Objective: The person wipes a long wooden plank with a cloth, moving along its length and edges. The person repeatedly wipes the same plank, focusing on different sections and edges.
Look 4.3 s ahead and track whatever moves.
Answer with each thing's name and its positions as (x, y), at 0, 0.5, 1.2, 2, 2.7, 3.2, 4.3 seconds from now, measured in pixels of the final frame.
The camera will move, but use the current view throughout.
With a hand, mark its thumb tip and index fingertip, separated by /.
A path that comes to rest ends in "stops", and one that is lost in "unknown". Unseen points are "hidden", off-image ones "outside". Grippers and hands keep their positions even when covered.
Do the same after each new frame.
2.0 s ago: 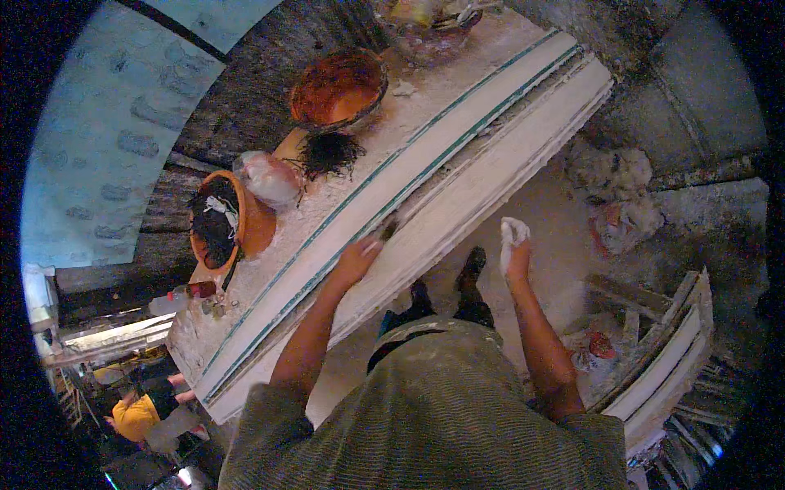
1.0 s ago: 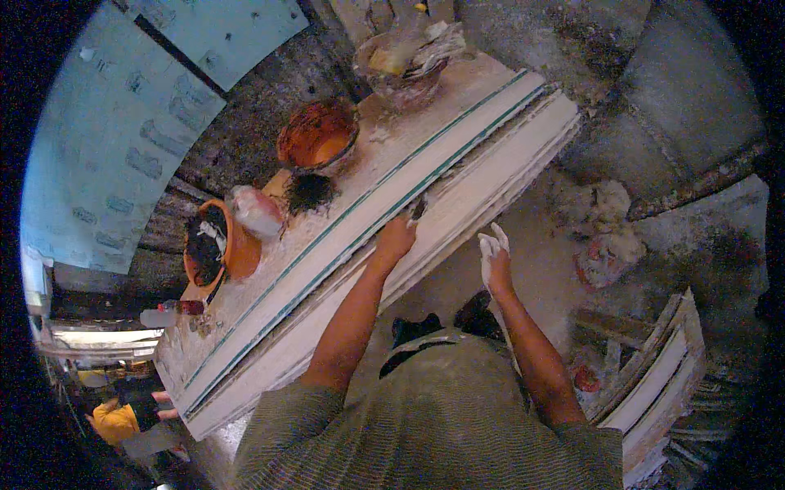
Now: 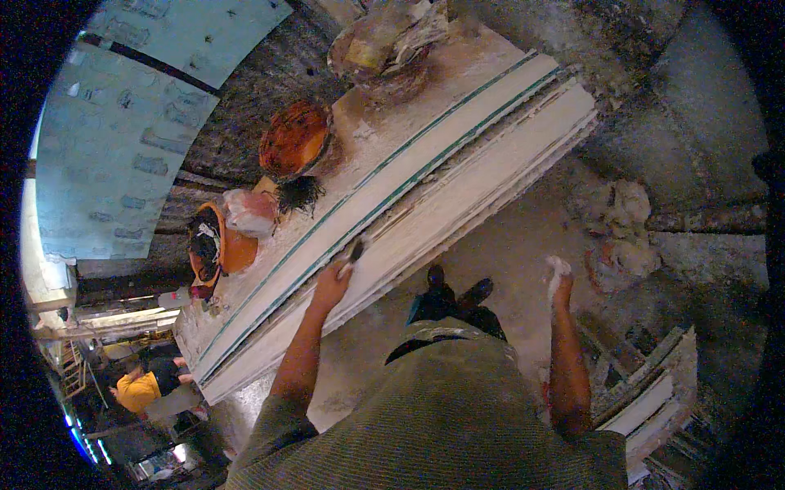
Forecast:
small paintbrush with dark bristles: (355, 255) (449, 177) (485, 160) (531, 124) (572, 105) (510, 142) (404, 219)
left hand: (351, 269)/(346, 261) (447, 186)/(442, 180) (482, 170)/(476, 169) (532, 140)/(524, 137) (522, 191)/(499, 171) (511, 205)/(481, 206) (462, 252)/(431, 258)
right hand: (557, 258)/(551, 257) (555, 246)/(553, 244) (558, 190)/(556, 191) (620, 148)/(614, 150) (591, 113)/(579, 103) (526, 135)/(512, 134) (441, 210)/(438, 200)

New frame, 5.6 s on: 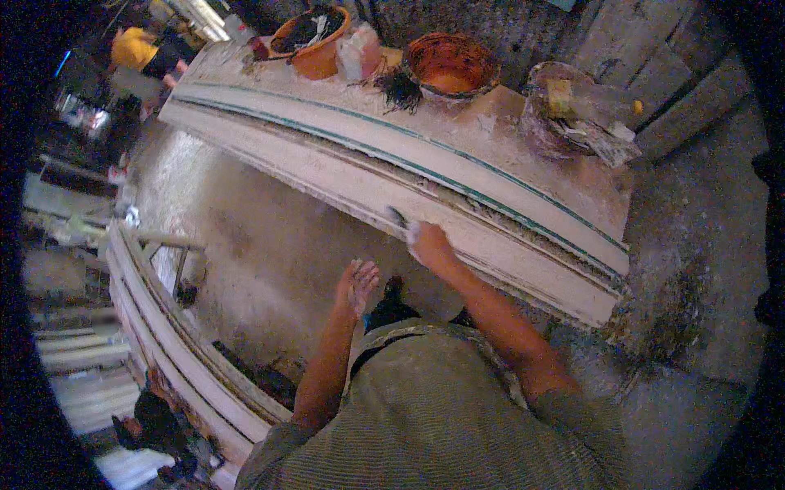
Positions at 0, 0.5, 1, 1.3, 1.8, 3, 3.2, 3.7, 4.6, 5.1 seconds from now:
small paintbrush with dark bristles: (400, 219) (456, 248) (430, 236) (468, 252) (435, 227) (588, 311) (560, 298) (565, 300) (578, 322) (512, 283)
left hand: (351, 265)/(360, 259) (312, 246)/(322, 242) (321, 241)/(337, 239) (345, 243)/(358, 242) (412, 239)/(420, 226) (573, 314)/(572, 305) (548, 303)/(549, 293) (555, 302)/(559, 294) (491, 310)/(494, 297) (441, 284)/(437, 273)
right hand: (412, 242)/(421, 237) (461, 269)/(463, 257) (451, 258)/(458, 245) (470, 267)/(474, 258) (449, 290)/(471, 277) (533, 391)/(527, 386) (535, 388)/(529, 383) (537, 385)/(533, 380) (584, 344)/(591, 329) (532, 294)/(527, 282)

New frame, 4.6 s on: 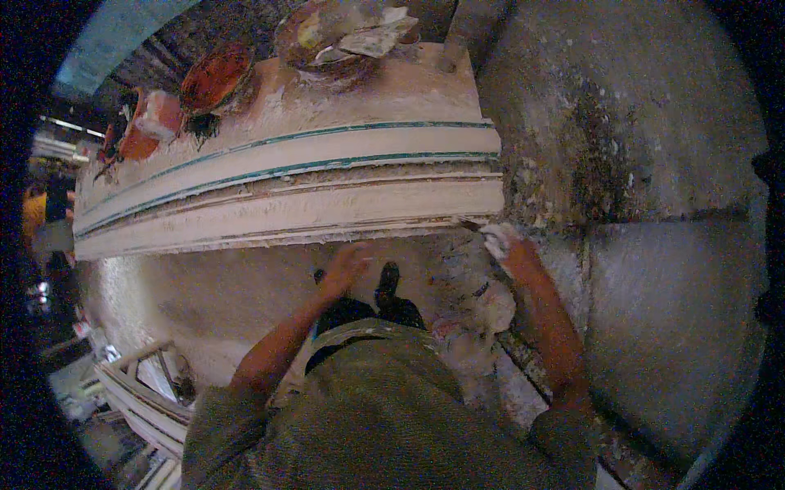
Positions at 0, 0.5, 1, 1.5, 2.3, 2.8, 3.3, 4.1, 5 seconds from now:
small paintbrush with dark bristles: (475, 227) (376, 225) (418, 221) (200, 238) (165, 241) (199, 247) (249, 239) (197, 231) (170, 240)
left hand: (369, 262)/(368, 249) (305, 265)/(302, 256) (280, 276)/(280, 269) (237, 273)/(242, 264) (179, 259)/(185, 250) (186, 279)/(194, 270) (170, 274)/(182, 264) (177, 251)/(183, 241) (159, 275)/(163, 273)
right hand: (495, 246)/(496, 226) (401, 226)/(393, 217) (434, 228)/(417, 212) (222, 231)/(219, 225) (179, 243)/(183, 238) (207, 246)/(210, 239) (261, 244)/(252, 232) (199, 240)/(204, 233) (173, 250)/(175, 245)

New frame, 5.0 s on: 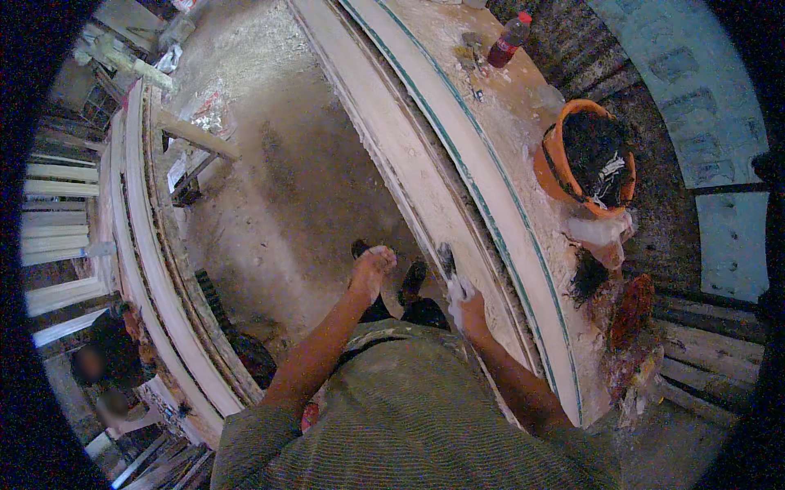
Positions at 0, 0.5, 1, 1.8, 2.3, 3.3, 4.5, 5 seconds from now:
small paintbrush with dark bristles: (448, 262) (369, 124) (379, 144) (420, 220) (349, 100) (369, 119) (305, 28) (365, 170)
left hand: (387, 251)/(389, 251) (340, 124)/(354, 121) (363, 145)/(374, 143) (351, 136)/(353, 134) (323, 111)/(335, 109) (300, 71)/(316, 74) (295, 64)/(307, 66) (330, 106)/(337, 115)
right hand: (442, 279)/(444, 272) (373, 146)/(383, 149) (396, 170)/(403, 155) (433, 247)/(442, 229) (359, 119)/(368, 120) (355, 126)/(366, 122) (300, 45)/(307, 46) (354, 180)/(364, 189)

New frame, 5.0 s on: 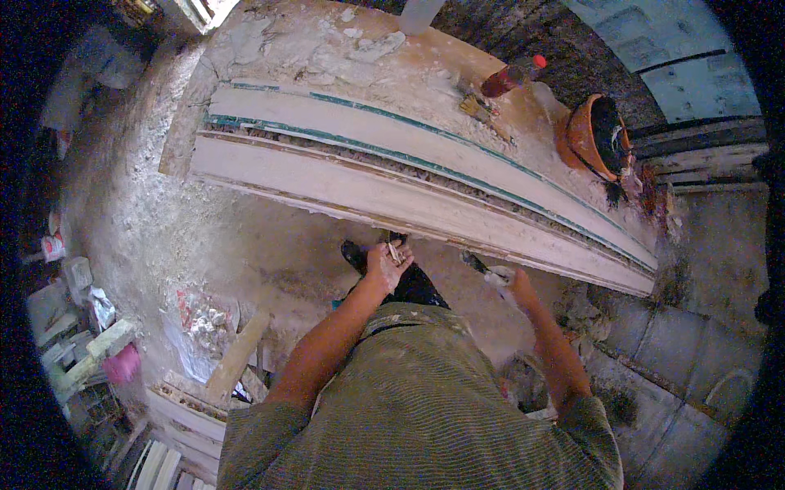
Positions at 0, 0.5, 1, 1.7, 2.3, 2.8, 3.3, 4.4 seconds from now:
small paintbrush with dark bristles: (477, 263) (425, 243) (339, 216) (254, 187) (233, 172) (298, 189) (239, 183) (486, 252)
left hand: (384, 239)/(397, 240) (379, 228)/(388, 228) (322, 221)/(328, 205) (222, 203)/(227, 196) (202, 181)/(209, 170) (227, 179)/(229, 180) (169, 271)/(171, 269) (167, 184)/(160, 177)
right hand: (487, 279)/(489, 274) (442, 263)/(444, 254) (348, 234)/(359, 227) (259, 202)/(276, 197) (248, 189)/(253, 182) (311, 205)/(303, 190) (252, 192)/(256, 186) (485, 271)/(494, 260)

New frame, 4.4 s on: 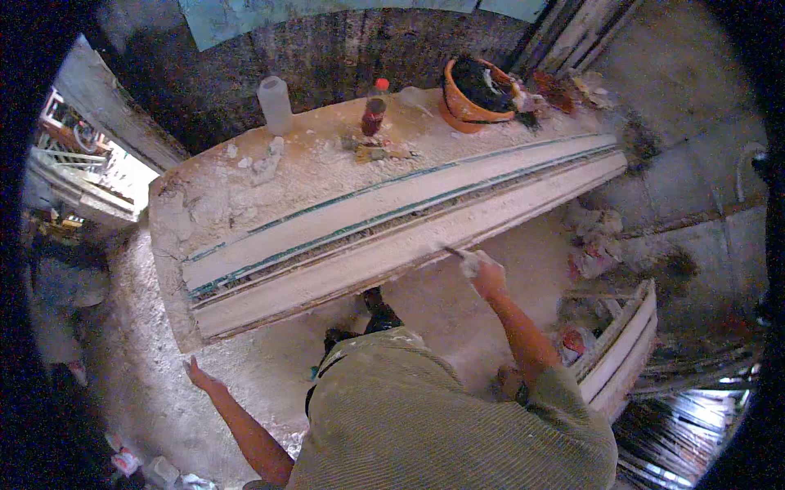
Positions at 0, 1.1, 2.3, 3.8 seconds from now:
small paintbrush with dark bristles: (455, 251) (297, 232) (297, 179) (297, 179)
long white plank with teal edges: (415, 192) (415, 192) (339, 226) (467, 182)
left hand: (192, 358)/(183, 356) (209, 324)/(198, 323) (197, 292)/(199, 291) (254, 255)/(250, 262)
right hand: (465, 266)/(466, 252) (333, 240)/(334, 233) (356, 222)/(358, 209) (346, 222)/(336, 230)

